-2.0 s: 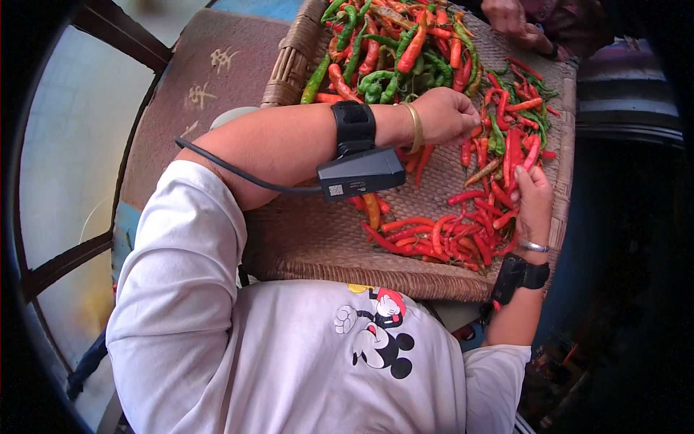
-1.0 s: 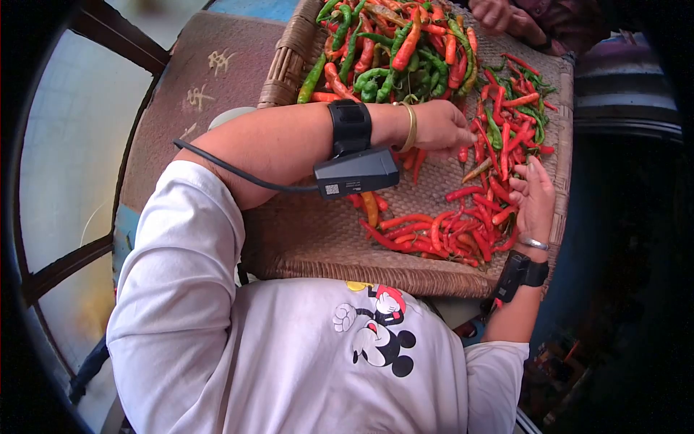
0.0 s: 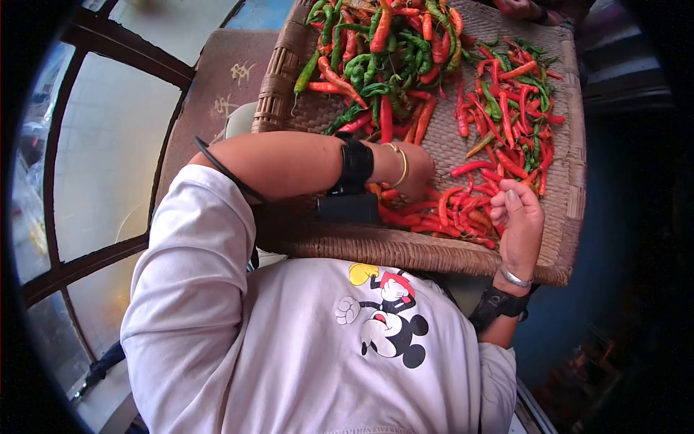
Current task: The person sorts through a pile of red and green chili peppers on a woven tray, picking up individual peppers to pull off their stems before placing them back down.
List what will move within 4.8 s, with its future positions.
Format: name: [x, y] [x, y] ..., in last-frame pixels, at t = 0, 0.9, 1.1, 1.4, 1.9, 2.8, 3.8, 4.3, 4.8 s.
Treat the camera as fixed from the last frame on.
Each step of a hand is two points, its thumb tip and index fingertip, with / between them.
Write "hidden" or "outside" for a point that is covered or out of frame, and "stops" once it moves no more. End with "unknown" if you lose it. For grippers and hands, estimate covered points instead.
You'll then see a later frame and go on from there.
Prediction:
handful of red chili peppers: [449, 206] [449, 206] [449, 206] [462, 208] [459, 206] [491, 108] [459, 112] stops
left hand: [416, 199]/[409, 183] [460, 181]/[455, 170] [461, 211]/[463, 196] [438, 226]/[455, 219] [442, 217]/[449, 206] [509, 90]/[501, 104] [454, 154]/[452, 149] [440, 183]/[431, 165] [445, 163]/[442, 154]
right hand: [509, 190]/[502, 183] [520, 189]/[513, 182] [523, 188]/[514, 181] [521, 188]/[512, 182] [518, 187]/[509, 181] [516, 186]/[510, 180] [503, 185]/[497, 178] [500, 184]/[495, 178] unknown

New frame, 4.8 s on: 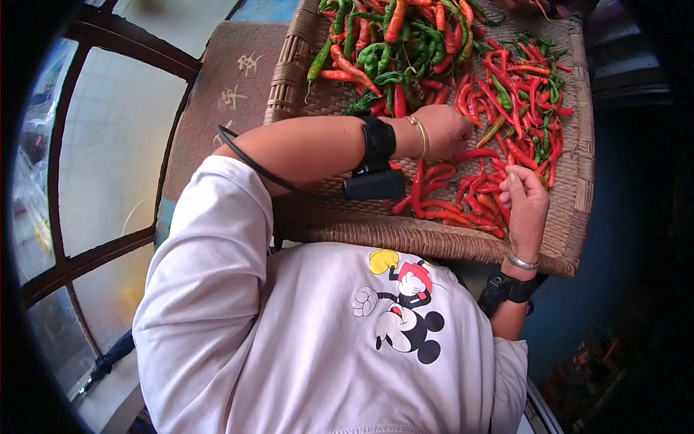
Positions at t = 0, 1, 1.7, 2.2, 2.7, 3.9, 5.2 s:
yellow-orange chili pepper: [391, 185] [391, 185] [395, 184] [434, 154] stops
left hand: [458, 152]/[454, 143] [394, 169]/[404, 158] [386, 182]/[393, 169] [456, 99]/[455, 90] [446, 53]/[448, 48] [468, 45]/[475, 53] [449, 121]/[451, 114]

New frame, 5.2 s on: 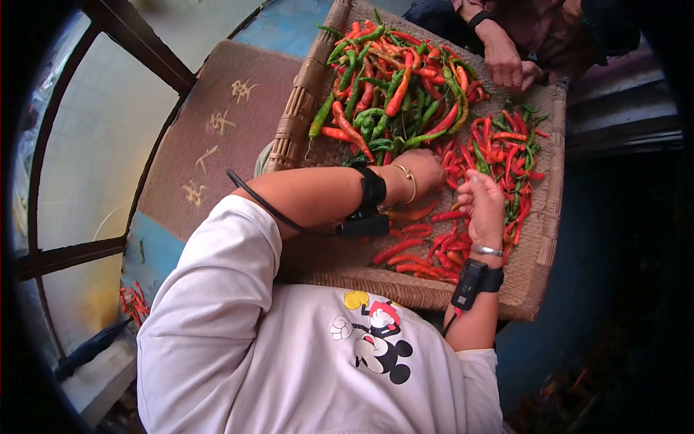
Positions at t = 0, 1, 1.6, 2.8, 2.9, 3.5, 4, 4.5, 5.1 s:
red chili pepper: hidden [455, 150] [472, 166] hidden hidden hidden hidden hidden hidden
red chili pepper: hidden hidden hidden [471, 170] [469, 170] [508, 168] [509, 165] hidden hidden
light green chili pepper: hidden hidden hidden hidden hidden hidden hidden [478, 162] [498, 161]
left hand: [430, 185]/[433, 178] [435, 171]/[435, 156] [460, 178]/[455, 179] [440, 190]/[440, 184] [440, 191]/[439, 185] [443, 180]/[446, 170] [442, 182]/[450, 159] [451, 228]/[464, 212] [451, 153]/[451, 147]
right hand: [478, 176]/[471, 171] [453, 183]/[449, 182] [470, 174]/[458, 174] [467, 176]/[477, 164] [464, 176]/[469, 167] [508, 186]/[502, 197] [485, 179]/[485, 181] [475, 170]/[464, 176] [493, 175]/[486, 172]

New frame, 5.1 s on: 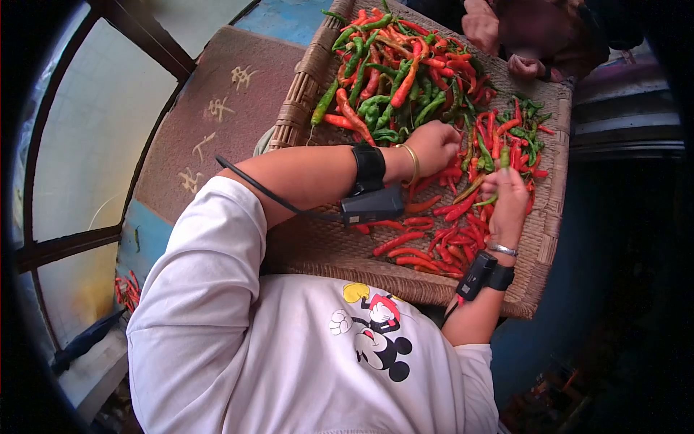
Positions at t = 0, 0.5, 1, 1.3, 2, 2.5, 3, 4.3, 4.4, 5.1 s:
long green chili pepper: hidden hidden hidden hidden hidden [465, 147] [473, 166] [470, 201] [478, 198] hidden
left hand: [457, 146]/[457, 140] [444, 174]/[447, 155] [449, 206]/[463, 191] [441, 216]/[456, 201] [435, 129]/[441, 113] [443, 159]/[444, 156] [459, 178]/[462, 177] [462, 151]/[463, 151] [463, 152]/[462, 154] [460, 155]/[461, 158]
right hand: [498, 170]/[492, 167] [484, 166]/[484, 161] [471, 164]/[467, 160] [478, 169]/[478, 162] [499, 165]/[499, 159] [475, 162]/[474, 156] [482, 162]/[478, 156] [499, 175]/[493, 181] [508, 174]/[501, 181] [478, 166]/[478, 153]

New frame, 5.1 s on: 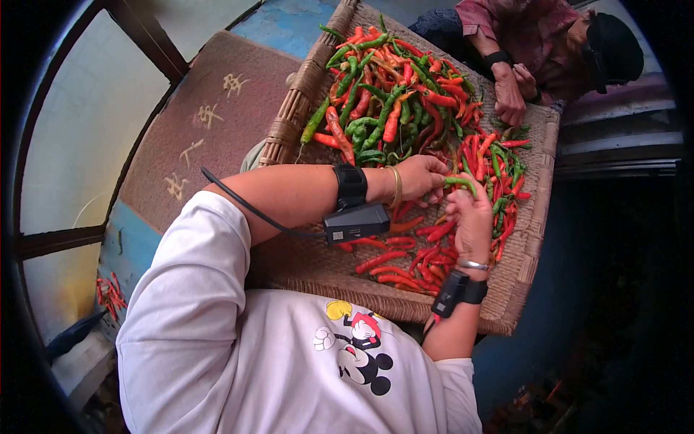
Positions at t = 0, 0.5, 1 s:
curved green chili pepper: [462, 182] [487, 191] hidden
left hand: [445, 179]/[447, 181] [441, 190]/[447, 179] [431, 118]/[450, 99]
right hand: [463, 191]/[463, 177] [518, 200]/[522, 195] [487, 189]/[486, 178]

